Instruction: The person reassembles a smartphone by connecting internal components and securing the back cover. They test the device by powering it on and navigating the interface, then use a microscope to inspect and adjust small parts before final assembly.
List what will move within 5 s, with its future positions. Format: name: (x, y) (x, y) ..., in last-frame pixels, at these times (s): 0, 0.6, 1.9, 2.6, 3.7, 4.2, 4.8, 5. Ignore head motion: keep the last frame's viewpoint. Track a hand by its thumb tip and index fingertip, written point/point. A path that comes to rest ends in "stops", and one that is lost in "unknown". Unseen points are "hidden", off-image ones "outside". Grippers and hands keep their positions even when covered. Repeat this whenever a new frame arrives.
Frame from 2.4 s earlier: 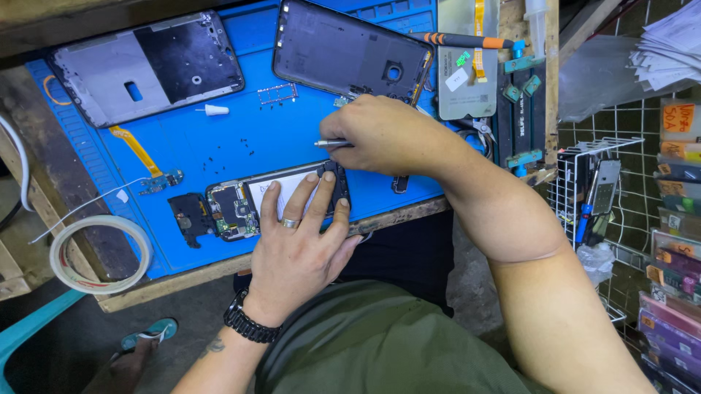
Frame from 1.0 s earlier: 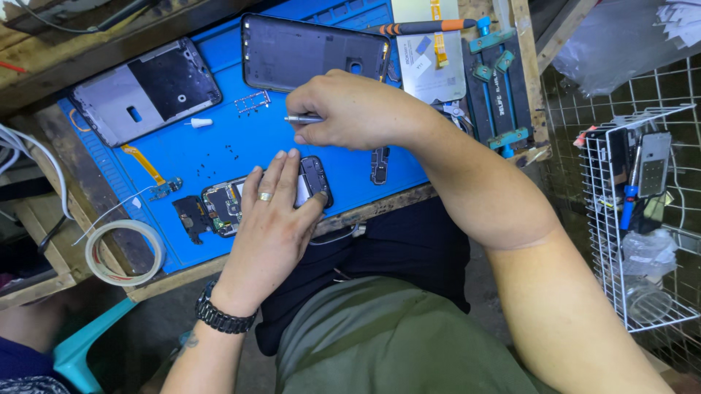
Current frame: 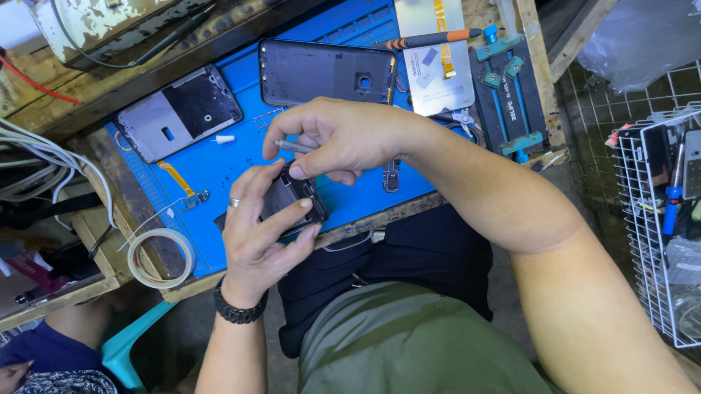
black smartphone without back cover: (283, 204) (252, 191) (292, 160) (302, 142) (276, 97) (279, 97) (270, 97) (270, 97)
small silver screwdriver: (296, 147) (310, 107) (323, 135) (361, 78) (368, 31) (369, 32) (357, 40) (354, 42)
left hand: (317, 224)/(306, 203) (244, 224)/(232, 185) (257, 207)/(272, 165) (268, 210)/(293, 128) (238, 142)/(220, 114) (250, 134)/(255, 106) (244, 130)/(222, 128) (241, 132)/(223, 132)
right hand: (291, 178)/(270, 165) (294, 133)/(275, 122) (308, 175)/(292, 160) (338, 123)/(328, 103) (342, 66)/(340, 48) (338, 59)/(344, 42) (330, 68)/(332, 52) (329, 69)/(332, 53)

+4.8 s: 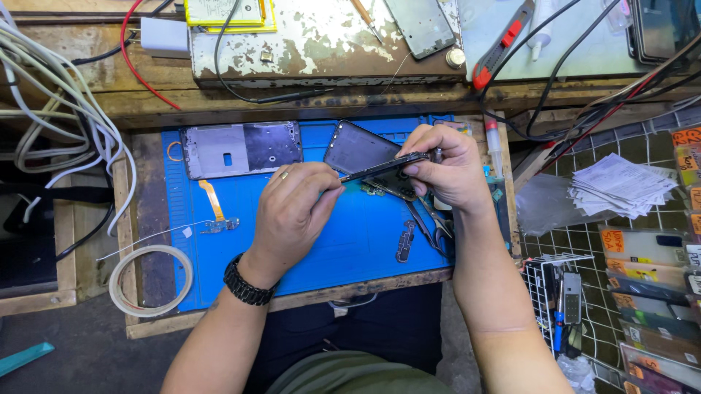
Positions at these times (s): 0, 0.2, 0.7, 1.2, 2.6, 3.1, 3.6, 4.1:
black smartphone without back cover: (367, 172) (368, 172) (368, 172) (366, 171) (366, 175) (368, 170) (379, 156) (376, 137)
left hand: (342, 189)/(334, 183) (341, 190)/(335, 186) (339, 188)/(336, 185) (340, 188)/(334, 186) (344, 190)/(337, 187) (343, 190)/(334, 182) (264, 161)/(305, 162) (277, 169)/(326, 131)
right hand: (410, 165)/(416, 156) (409, 166)/(416, 157) (407, 168)/(412, 158) (406, 166)/(412, 158) (408, 168)/(412, 156) (408, 166)/(417, 161) (435, 137)/(441, 131) (430, 126)/(428, 128)

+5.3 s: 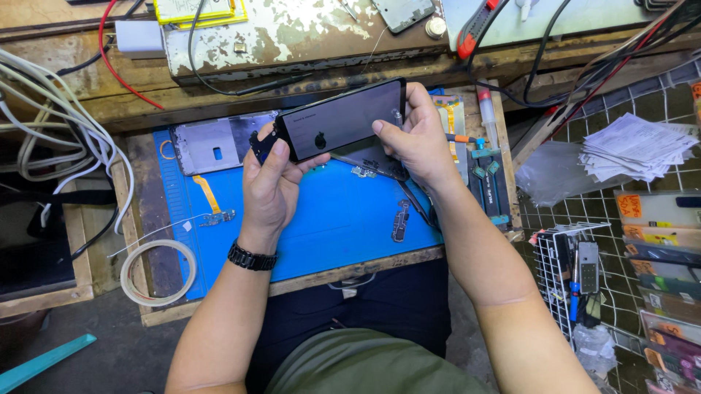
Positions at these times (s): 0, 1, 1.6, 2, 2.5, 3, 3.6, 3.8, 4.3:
left hand: (281, 142)/(298, 116) (281, 142)/(299, 121) (282, 144)/(300, 123) (282, 144)/(297, 124) (290, 148)/(298, 124) (298, 151)/(292, 124) (297, 161)/(294, 126) stops

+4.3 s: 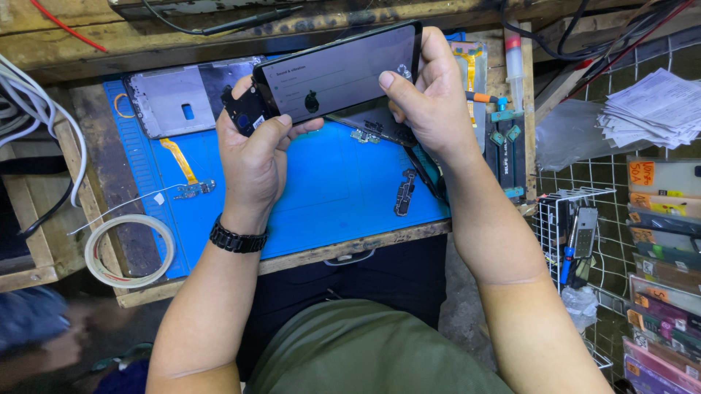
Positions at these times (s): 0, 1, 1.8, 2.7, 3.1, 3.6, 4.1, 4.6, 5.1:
black smartphone without back cover: (337, 72) (338, 73) (337, 72) (311, 84) (312, 82) (316, 81) (316, 80) stops
left hand: (284, 118)/(276, 74) (283, 117)/(279, 72) (282, 117)/(275, 72) (258, 85)/(260, 81) (261, 92)/(257, 79) (264, 93)/(259, 80) stops
right hand: (382, 74)/(396, 50) (381, 78)/(395, 48) (381, 78)/(394, 45) (360, 102)/(363, 56) (361, 100)/(365, 52) (364, 94)/(368, 49) (365, 93)/(372, 51) (367, 88)/(373, 51) (371, 83)/(378, 57)

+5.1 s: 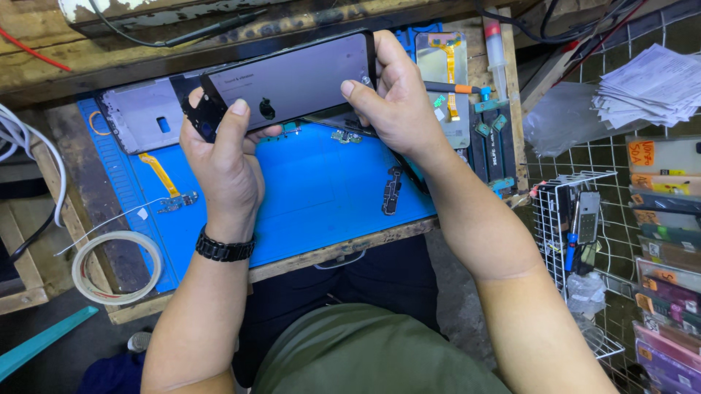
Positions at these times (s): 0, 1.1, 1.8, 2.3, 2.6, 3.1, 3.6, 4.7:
black smartphone without back cover: (290, 81) (296, 81) (304, 79) (323, 58) (326, 55) (318, 53) stops
left hand: (240, 103)/(233, 87) (212, 104)/(240, 83) (195, 110)/(243, 83) (239, 59)/(258, 52) (249, 65)/(263, 53) (251, 63)/(253, 56) (233, 47)/(248, 56) (225, 50)/(248, 49)
right hand: (343, 83)/(348, 55) (353, 73)/(353, 47) (356, 73)/(357, 44) (383, 46)/(379, 37) (389, 37)/(384, 35) (383, 48)/(381, 31) (376, 54)/(377, 39) (369, 66)/(381, 26)

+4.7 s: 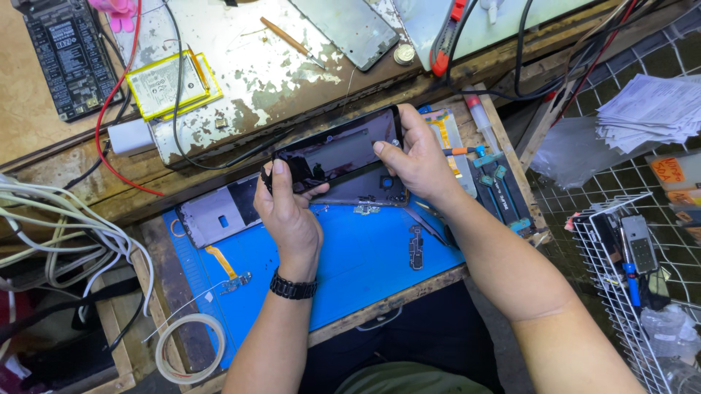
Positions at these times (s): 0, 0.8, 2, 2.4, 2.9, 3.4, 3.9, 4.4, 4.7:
black smartphone without back cover: (337, 150) (347, 152) (335, 163) (336, 172) (335, 163) (313, 179) (298, 182) (301, 168) (300, 163)
small silver screwdriver: hidden hidden (409, 171) (405, 180) (400, 192) (382, 209) (372, 211) (375, 207) (376, 199)
left hand: (275, 164)/(289, 159) (291, 171)/(302, 170) (253, 165)/(276, 156) (253, 166)/(287, 155) (228, 177)/(268, 158) (225, 198)/(276, 128) (198, 184)/(273, 124) (234, 173)/(310, 126) (241, 172)/(332, 158)
right hand: (376, 145)/(377, 117) (381, 139)/(385, 124) (408, 132)/(370, 148) (398, 142)/(367, 164) (396, 146)/(357, 157) (372, 158)/(336, 182) (351, 171)/(335, 200) (354, 168)/(343, 196) (356, 167)/(347, 192)

